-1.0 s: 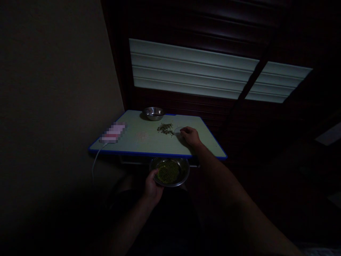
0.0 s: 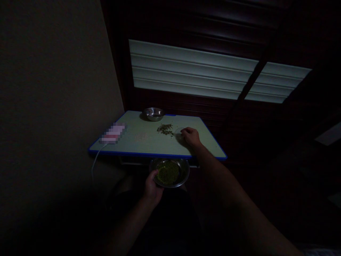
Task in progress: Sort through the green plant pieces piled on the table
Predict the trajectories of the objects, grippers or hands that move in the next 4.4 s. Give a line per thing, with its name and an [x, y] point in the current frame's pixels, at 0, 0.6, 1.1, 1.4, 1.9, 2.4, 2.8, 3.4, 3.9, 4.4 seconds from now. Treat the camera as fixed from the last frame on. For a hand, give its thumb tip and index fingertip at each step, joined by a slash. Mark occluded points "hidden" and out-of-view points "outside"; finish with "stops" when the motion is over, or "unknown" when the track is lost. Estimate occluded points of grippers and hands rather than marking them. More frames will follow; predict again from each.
clear plastic scraper: [179, 132] [176, 133] [175, 135] [177, 134] [176, 134] [172, 135] [170, 136] [164, 146] [163, 150] [164, 149]
right hand: [182, 131]/[180, 133] [180, 133]/[179, 135] [178, 135]/[178, 137] [180, 134]/[179, 136] [178, 133]/[177, 135] [176, 136]/[174, 135] [173, 139]/[172, 133] [169, 148]/[165, 142] [168, 153]/[164, 146] [169, 152]/[165, 145]

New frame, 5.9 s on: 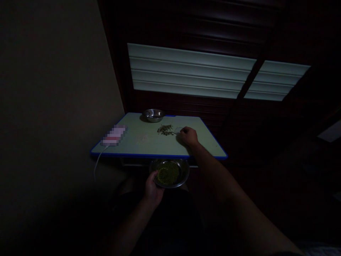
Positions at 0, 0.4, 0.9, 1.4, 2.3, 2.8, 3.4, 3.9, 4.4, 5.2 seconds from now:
clear plastic scraper: [178, 132] [176, 133] [176, 133] [179, 134] [178, 135] [177, 134] [175, 135] [175, 135] [172, 136] [170, 139]
right hand: [181, 133]/[180, 132] [179, 134]/[177, 134] [180, 135]/[178, 135] [182, 133]/[180, 134] [181, 136]/[180, 137] [180, 136]/[179, 136] [178, 135]/[177, 136] [177, 136]/[177, 137] [176, 136]/[175, 137] [175, 139]/[173, 134]

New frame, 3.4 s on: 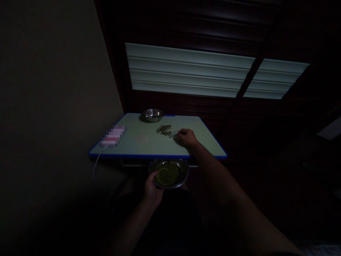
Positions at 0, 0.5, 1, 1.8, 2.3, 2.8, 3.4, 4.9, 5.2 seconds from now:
clear plastic scraper: [174, 135] [174, 135] [172, 136] [170, 139] [170, 140] [173, 139] [171, 143] [161, 151] [161, 152]
right hand: [178, 135]/[177, 136] [177, 135]/[176, 137] [175, 136]/[175, 137] [174, 138]/[173, 134] [174, 138]/[172, 135] [178, 136]/[178, 137] [174, 142]/[176, 142] [165, 151]/[168, 151] [165, 152]/[169, 151]

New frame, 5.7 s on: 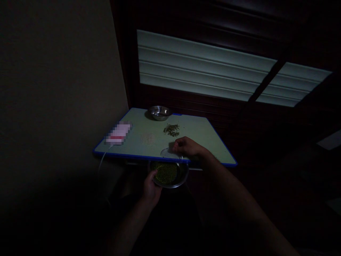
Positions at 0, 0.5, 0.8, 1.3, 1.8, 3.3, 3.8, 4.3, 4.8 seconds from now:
clear plastic scraper: [168, 153] [171, 154] [168, 154] [167, 154] [174, 141] [182, 128] [184, 131] [184, 132] [182, 133]
right hand: [171, 151]/[174, 151] [176, 152]/[178, 152] [172, 153]/[175, 153] [170, 153]/[171, 153] [176, 136]/[180, 140] [184, 130]/[184, 130] [187, 130]/[187, 133] [188, 133]/[185, 132] [185, 135]/[183, 135]

